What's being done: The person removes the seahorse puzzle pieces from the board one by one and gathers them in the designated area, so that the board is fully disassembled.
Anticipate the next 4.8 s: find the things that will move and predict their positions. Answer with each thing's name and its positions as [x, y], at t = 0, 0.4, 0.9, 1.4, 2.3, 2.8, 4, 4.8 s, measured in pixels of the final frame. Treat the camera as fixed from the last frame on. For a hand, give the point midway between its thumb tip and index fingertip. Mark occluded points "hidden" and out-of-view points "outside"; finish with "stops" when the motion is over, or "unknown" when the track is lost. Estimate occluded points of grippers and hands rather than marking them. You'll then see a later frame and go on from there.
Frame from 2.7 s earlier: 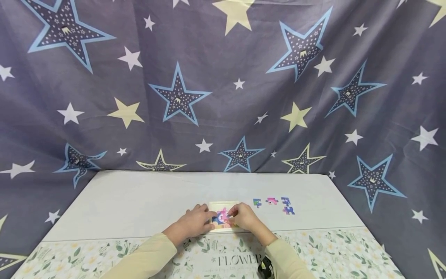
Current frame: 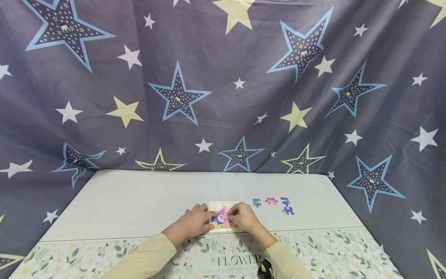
pink puzzle piece: [224, 213] [226, 212] [229, 211] [235, 211] [241, 212] [246, 211] [257, 210] [263, 210]
right hand: [224, 215] [226, 215] [229, 214] [235, 213] [241, 213] [245, 213] [255, 212] [263, 212]

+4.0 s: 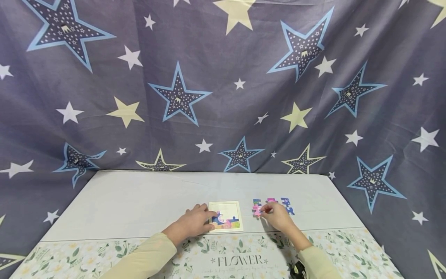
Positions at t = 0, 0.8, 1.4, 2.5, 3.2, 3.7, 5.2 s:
pink puzzle piece: [257, 211] [263, 211] [270, 211] stops
right hand: [256, 213] [263, 212] [270, 212] stops

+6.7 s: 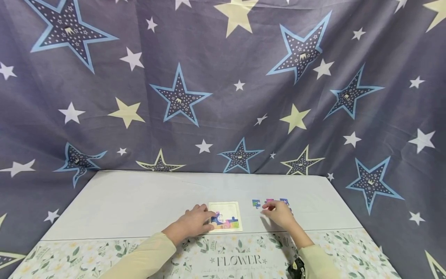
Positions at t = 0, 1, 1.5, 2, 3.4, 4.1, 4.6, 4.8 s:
left hand: [212, 220] [212, 227] [211, 228] stops
right hand: [258, 209] [236, 213] [223, 215] [219, 216] [218, 215] stops

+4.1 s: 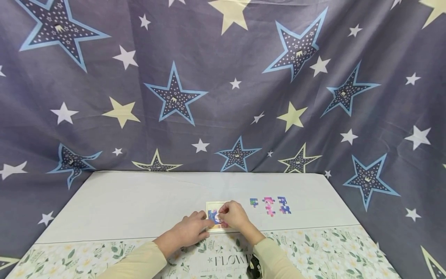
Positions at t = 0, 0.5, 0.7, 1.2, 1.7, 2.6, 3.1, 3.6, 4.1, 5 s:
blue and white puzzle piece: [213, 214] [214, 214] [215, 214] [216, 214] [219, 214] [226, 211] [232, 210] [239, 211] [247, 211] [258, 212]
right hand: [215, 214] [217, 213] [218, 213] [219, 213] [222, 213] [229, 210] [235, 210] [241, 210] [249, 210] [260, 211]

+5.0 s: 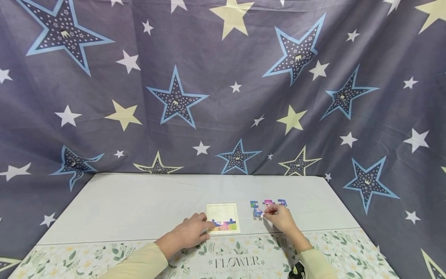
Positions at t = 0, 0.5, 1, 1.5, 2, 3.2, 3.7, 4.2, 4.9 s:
left hand: [209, 232] [209, 231] [209, 232] [209, 232] [209, 232] [209, 232] [209, 231] [209, 229] [213, 222]
right hand: [260, 213] [260, 214] [259, 214] [259, 215] [259, 215] [259, 215] [252, 215] [240, 219] [229, 223]

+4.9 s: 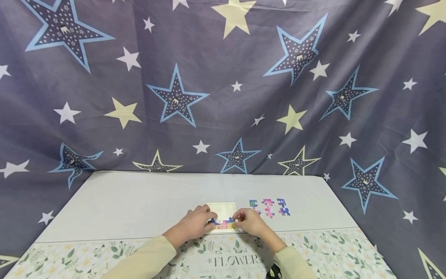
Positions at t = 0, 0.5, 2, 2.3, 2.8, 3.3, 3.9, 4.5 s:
blue and yellow-green corner puzzle piece: [231, 223] [231, 223] [231, 221] [231, 221] [233, 220] [237, 219] [243, 220] [253, 221]
right hand: [229, 221] [228, 222] [229, 223] [229, 223] [231, 221] [235, 220] [241, 221] [250, 221]

